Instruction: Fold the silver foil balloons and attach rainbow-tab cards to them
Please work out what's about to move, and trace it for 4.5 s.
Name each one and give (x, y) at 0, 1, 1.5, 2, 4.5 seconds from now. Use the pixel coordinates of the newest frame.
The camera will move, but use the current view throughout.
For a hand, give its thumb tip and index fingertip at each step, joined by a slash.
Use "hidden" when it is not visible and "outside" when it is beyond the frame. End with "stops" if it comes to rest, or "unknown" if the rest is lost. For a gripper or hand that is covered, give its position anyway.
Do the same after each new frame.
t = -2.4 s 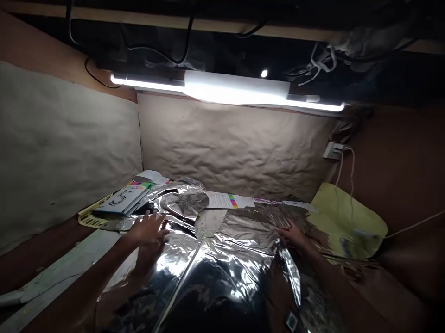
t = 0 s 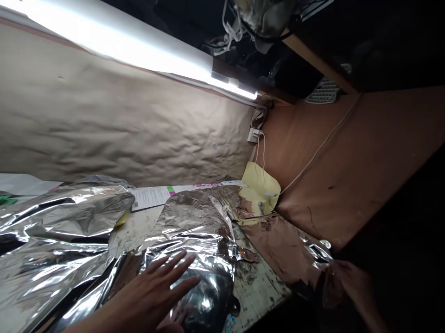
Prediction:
silver foil balloon: (233, 245) (265, 256) (219, 256) (195, 263) (197, 280)
left hand: (178, 329)/(201, 280) (254, 187)/(245, 202) (156, 246)/(141, 266) (126, 286)/(116, 313) (142, 231)/(170, 244)

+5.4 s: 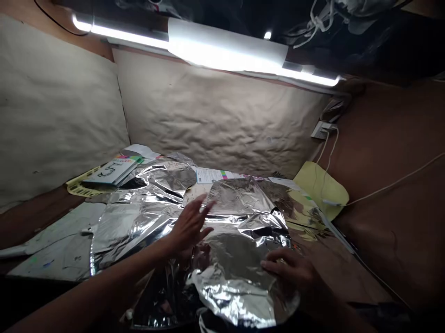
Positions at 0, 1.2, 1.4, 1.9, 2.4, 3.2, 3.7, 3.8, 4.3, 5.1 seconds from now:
silver foil balloon: (240, 250) (245, 200) (248, 191) (237, 168) (239, 237) (235, 239) (233, 229) (233, 228) (232, 232) (230, 223)
left hand: (214, 231)/(216, 207) (236, 220)/(236, 205) (236, 221)/(238, 197) (224, 190)/(211, 165) (213, 259)/(214, 261) (217, 269)/(234, 253) (217, 231)/(210, 238) (216, 236)/(209, 244) (219, 265)/(232, 242) (231, 201)/(224, 219)
right hand: (275, 276)/(262, 267) (256, 186)/(259, 190) (259, 175)/(261, 177) (268, 175)/(264, 176) (260, 273)/(245, 257) (266, 275)/(253, 266) (252, 242)/(250, 230) (253, 246)/(253, 243) (250, 249)/(245, 234) (255, 221)/(257, 225)

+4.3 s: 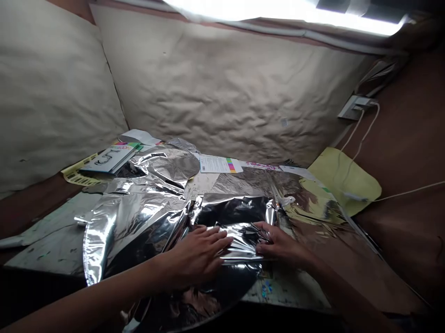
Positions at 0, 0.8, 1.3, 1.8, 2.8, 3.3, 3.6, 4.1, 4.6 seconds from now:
silver foil balloon: (235, 229) (233, 219) (242, 213) (245, 214) (243, 225) (220, 257) (231, 273) (225, 241) (227, 242)
left hand: (220, 267)/(235, 242) (235, 195)/(227, 214) (223, 207)/(215, 206) (236, 225)/(233, 204) (227, 220)/(236, 213) (224, 256)/(232, 243) (198, 296)/(215, 268) (206, 253)/(210, 220) (205, 324)/(225, 260)
right hand: (255, 249)/(250, 231) (262, 219)/(265, 222) (267, 208)/(259, 205) (264, 204)/(265, 196) (258, 239)/(253, 221) (237, 302)/(220, 285) (238, 280)/(229, 268) (234, 235)/(243, 215) (247, 324)/(234, 265)

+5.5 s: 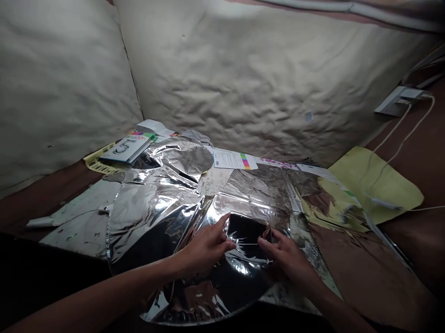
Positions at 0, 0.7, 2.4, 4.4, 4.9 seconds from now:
silver foil balloon: (247, 233) (246, 241) (304, 196) (289, 193) hidden
white card with rainbow tab: (234, 160) (234, 160) (241, 162) (250, 179) (263, 186)
left hand: (236, 243)/(233, 215) (249, 269)/(247, 225) (237, 160)/(237, 149) (248, 196)/(267, 168) (258, 204)/(276, 176)
right hand: (258, 238)/(259, 239) (253, 248)/(255, 218) (309, 199)/(303, 206) (291, 193)/(284, 196) (297, 198)/(276, 197)

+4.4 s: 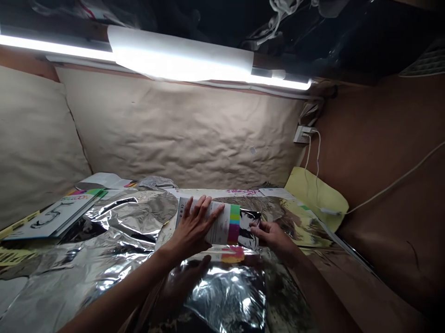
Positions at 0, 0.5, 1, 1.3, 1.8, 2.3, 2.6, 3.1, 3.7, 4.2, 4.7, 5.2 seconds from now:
white card with rainbow tab: (211, 223) (223, 230) (220, 225) (220, 247) (208, 254) (206, 256) (208, 254) (202, 264) (203, 253) (202, 260) (204, 246) (202, 219)
left hand: (214, 243)/(224, 207) (224, 250)/(232, 215) (235, 250)/(223, 203) (230, 230)/(227, 213) (215, 223)/(215, 221) (211, 224)/(217, 218) (217, 226)/(218, 207) (221, 215)/(221, 215) (218, 222)/(219, 207) (222, 220)/(223, 216) (207, 201)/(215, 211) (213, 222)/(214, 211)
right hand: (249, 230)/(247, 234) (250, 238)/(233, 240) (247, 224)/(261, 207) (244, 228)/(259, 200) (227, 218)/(223, 215) (223, 227)/(216, 215) (227, 223)/(230, 198) (226, 218)/(225, 212) (225, 217)/(225, 210) (222, 218)/(221, 219) (230, 206)/(227, 213) (235, 210)/(228, 212)

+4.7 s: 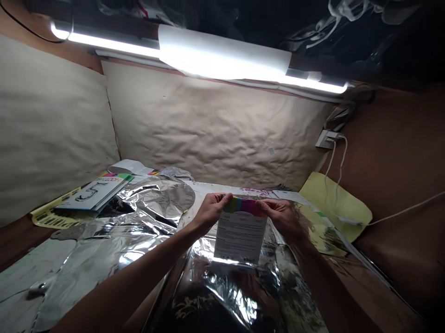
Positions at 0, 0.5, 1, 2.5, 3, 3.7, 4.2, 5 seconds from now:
silver foil balloon: (132, 240) (132, 240) (132, 240) (139, 237) (143, 234) (133, 216) (130, 222) (180, 249)
white card with rainbow tab: (241, 231) (235, 208) (226, 212) (69, 199) stops
left hand: (235, 194)/(239, 204) (237, 214)/(235, 204) (200, 222)/(200, 199) (119, 210)/(117, 196) (116, 202)/(117, 199) (112, 162)/(114, 167) (116, 175)/(124, 176) (132, 232)/(137, 218)
right hand: (256, 201)/(250, 207) (257, 206)/(248, 207) (231, 224)/(229, 227) (178, 182)/(182, 181) (182, 172)/(184, 172) (196, 144)/(201, 148) (183, 159)/(188, 157) (242, 216)/(245, 217)

